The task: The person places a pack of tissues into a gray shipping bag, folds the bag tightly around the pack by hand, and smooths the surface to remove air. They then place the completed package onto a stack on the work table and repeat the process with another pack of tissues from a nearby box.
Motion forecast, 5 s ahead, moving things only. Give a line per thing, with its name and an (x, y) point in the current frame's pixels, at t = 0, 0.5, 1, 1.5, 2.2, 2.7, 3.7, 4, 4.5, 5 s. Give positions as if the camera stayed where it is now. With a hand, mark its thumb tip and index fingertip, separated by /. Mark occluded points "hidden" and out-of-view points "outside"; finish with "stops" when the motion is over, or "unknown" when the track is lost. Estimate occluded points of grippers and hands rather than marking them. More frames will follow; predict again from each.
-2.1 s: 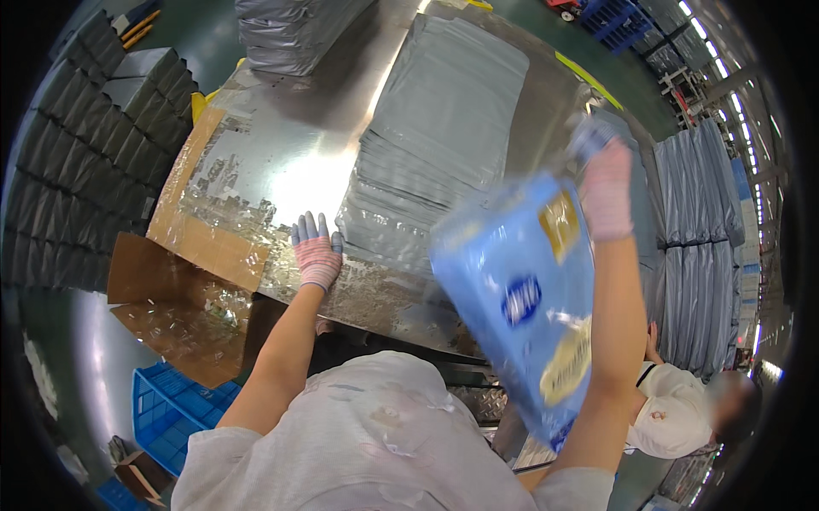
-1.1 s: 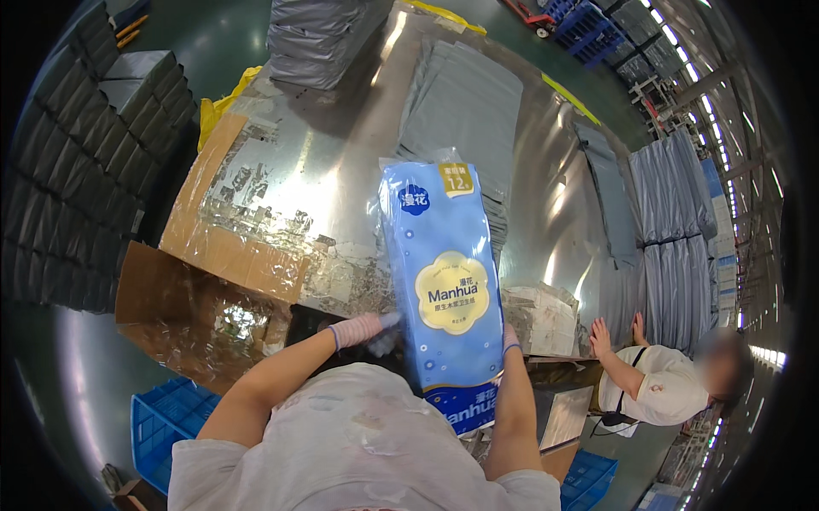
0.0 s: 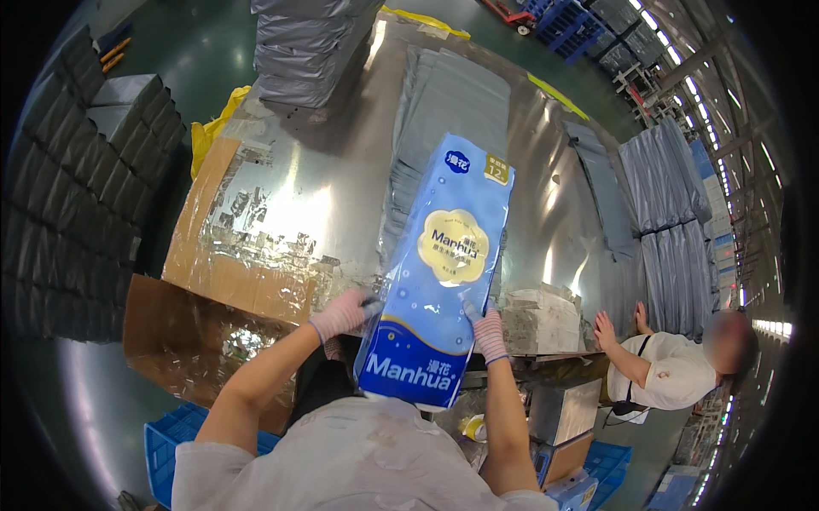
gray shipping bag: (454, 102) (454, 102) (475, 112) (480, 125) (457, 213) (465, 201) (450, 238) (441, 253) (446, 237) (442, 232)
left hand: (382, 308)/(379, 303) (379, 253)/(380, 248) (410, 143)/(415, 132) (396, 160)/(391, 154) (355, 346)/(347, 344) (407, 328)/(410, 318) (446, 335)/(443, 327) (453, 358)/(454, 347) (456, 345)/(455, 339) (300, 355)/(296, 350)
right hand: (467, 309)/(472, 304) (501, 245)/(502, 242) (494, 167)/(493, 168) (490, 192)/(490, 188) (463, 369)/(463, 368) (429, 341)/(425, 331) (456, 347)/(449, 340) (462, 353)/(460, 350) (459, 344)/(452, 338) (461, 345)/(460, 337)

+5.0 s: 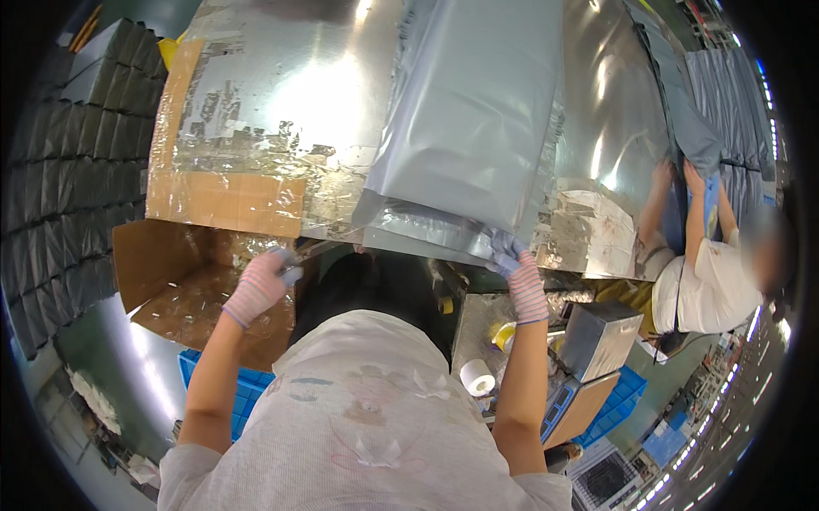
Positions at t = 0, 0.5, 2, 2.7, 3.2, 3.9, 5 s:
gray shipping bag: (473, 102) (473, 77) (499, 77) (486, 67) (478, 71) (495, 45) (156, 116)
clear adhesive liner strip: (316, 248) (237, 261) hidden hidden hidden hidden hidden
left hand: (297, 274)/(292, 267) (242, 266)/(239, 247) (145, 251)/(138, 229) (449, 166)/(473, 121) (375, 134)/(367, 133) (431, 56)/(424, 62) (88, 188)/(116, 181)
right hand: (498, 252)/(498, 240) (512, 223)/(510, 227) (514, 236)/(517, 241) (523, 195)/(520, 201) (529, 176)/(522, 180) (546, 113)/(520, 110) (170, 179)/(231, 142)

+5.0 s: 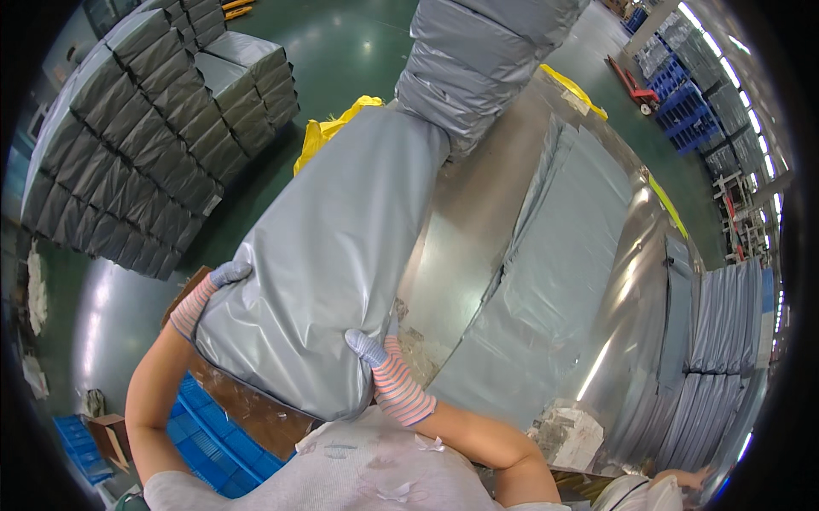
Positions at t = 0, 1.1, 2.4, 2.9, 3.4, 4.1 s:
gray shipping bag: (333, 255) (364, 180) (375, 177) stops
gray shipping bag: (557, 268) (557, 268) (567, 304) (570, 268) (575, 250) (583, 211)
left hand: (248, 269)/(268, 275) (305, 194)/(302, 191) (516, 378)/(516, 355) (529, 354)/(532, 335) (536, 271)/(537, 254) (512, 342)/(527, 312)
right hand: (351, 338)/(374, 311) (403, 260)/(415, 252) (571, 340)/(559, 341) (595, 314)/(593, 314) (600, 280)/(600, 278) (613, 440)/(613, 441)

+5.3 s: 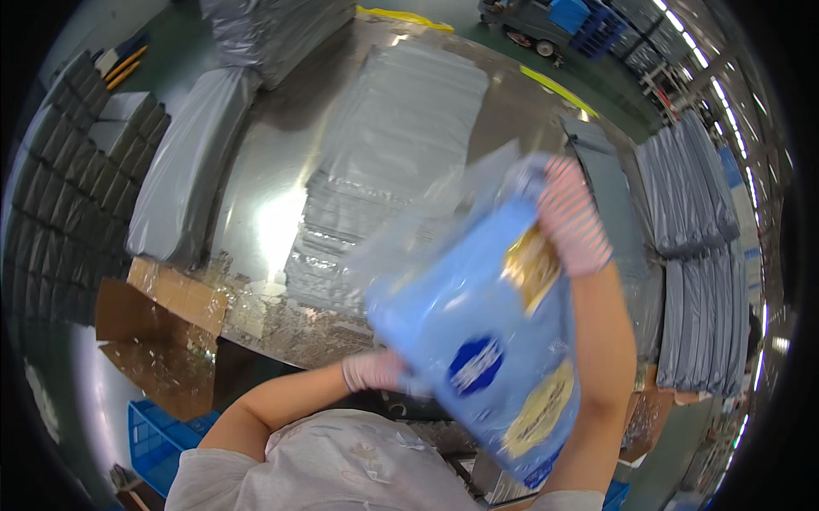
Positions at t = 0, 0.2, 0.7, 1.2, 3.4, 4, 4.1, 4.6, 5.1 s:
blue Manhua tissue pack: (493, 345) (480, 273) (386, 294) (345, 287) hidden hidden hidden hidden hidden
gray shipping bag: (409, 121) (409, 121) (409, 121) (409, 121) (355, 254) (349, 266) (349, 262) (359, 271) (364, 260)
clear adhesive liner strip: hidden hidden hidden hidden hidden (298, 360) (345, 383) (244, 354) hidden
left hand: (429, 378)/(449, 355) (386, 241)/(389, 222) (373, 292)/(357, 261) (299, 291)/(305, 283) (276, 349)/(280, 344) (356, 400)/(362, 391) (352, 395)/(356, 386) (225, 359)/(225, 355) (293, 325)/(289, 269)
right hand: (525, 181)/(519, 184) (515, 193)/(516, 208) (437, 300)/(465, 307) (430, 289)/(429, 294) (349, 378)/(346, 375) (371, 400)/(371, 386) (368, 399)/(367, 384) (372, 404)/(372, 392) (366, 388)/(369, 390)

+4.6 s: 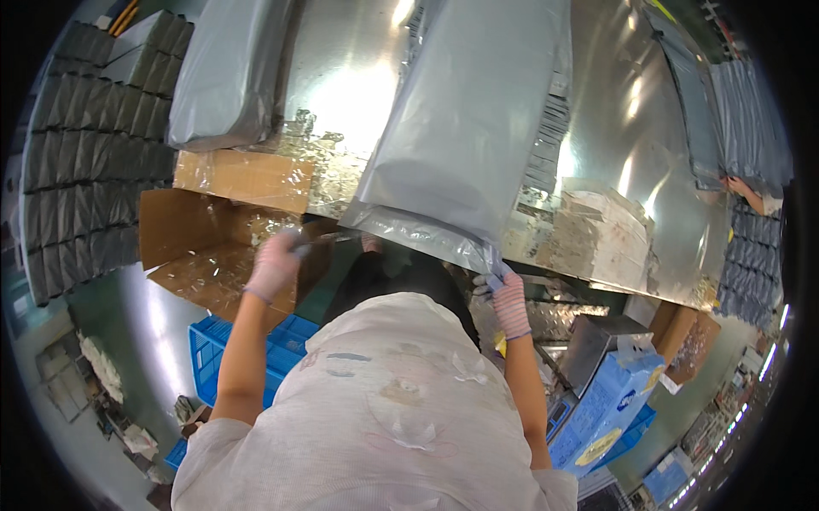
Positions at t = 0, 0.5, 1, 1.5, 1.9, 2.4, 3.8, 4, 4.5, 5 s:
gray shipping bag: (467, 121) (480, 105) (484, 79) (487, 70) (492, 41) (245, 28) (204, 40) stops
blue Manhua tissue pack: (610, 411) (610, 411) (610, 411) (610, 411) (610, 411) (610, 411) (636, 243) (634, 208) (493, 155) (492, 134)
left hand: (309, 247)/(307, 242) (404, 185)/(398, 113) (359, 172)/(349, 161) (411, 94)/(403, 95) (426, 58)/(434, 52) (149, 130)/(169, 109) (593, 218)/(591, 238) (575, 178)/(577, 196) (415, 144)/(435, 159) (429, 33)/(433, 16)
right hand: (484, 278)/(482, 263) (472, 260)/(473, 262) (519, 192)/(519, 204) (524, 163)/(524, 158) (535, 114)/(515, 109) (272, 109)/(314, 45) (642, 257)/(630, 260) (635, 236)/(621, 235) (528, 203)/(523, 204) (549, 59)/(549, 58)

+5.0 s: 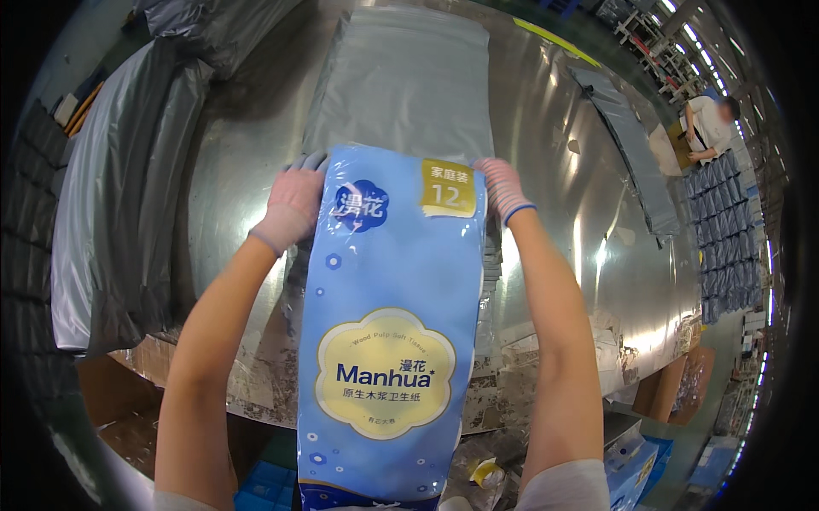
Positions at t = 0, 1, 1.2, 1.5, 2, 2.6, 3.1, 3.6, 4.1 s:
gray shipping bag: (407, 87) (414, 88) (351, 103) (351, 97) (402, 243) (390, 249) (385, 320) (378, 339) (376, 359)
left hand: (321, 189)/(325, 165) (318, 210)/(313, 206) (307, 245)/(302, 236) (294, 230)/(295, 228) (302, 422)/(302, 411) (339, 435)/(344, 419) (315, 486)/(312, 486) (427, 477)/(431, 469) (411, 489)/(413, 481)
right hand: (475, 182)/(475, 179) (469, 222)/(470, 217) (465, 294)/(463, 284) (449, 190)/(448, 191) (459, 432)/(464, 425) (400, 446)/(399, 431) (450, 456)/(455, 443) (430, 466)/(421, 457) (435, 472)/(427, 464)

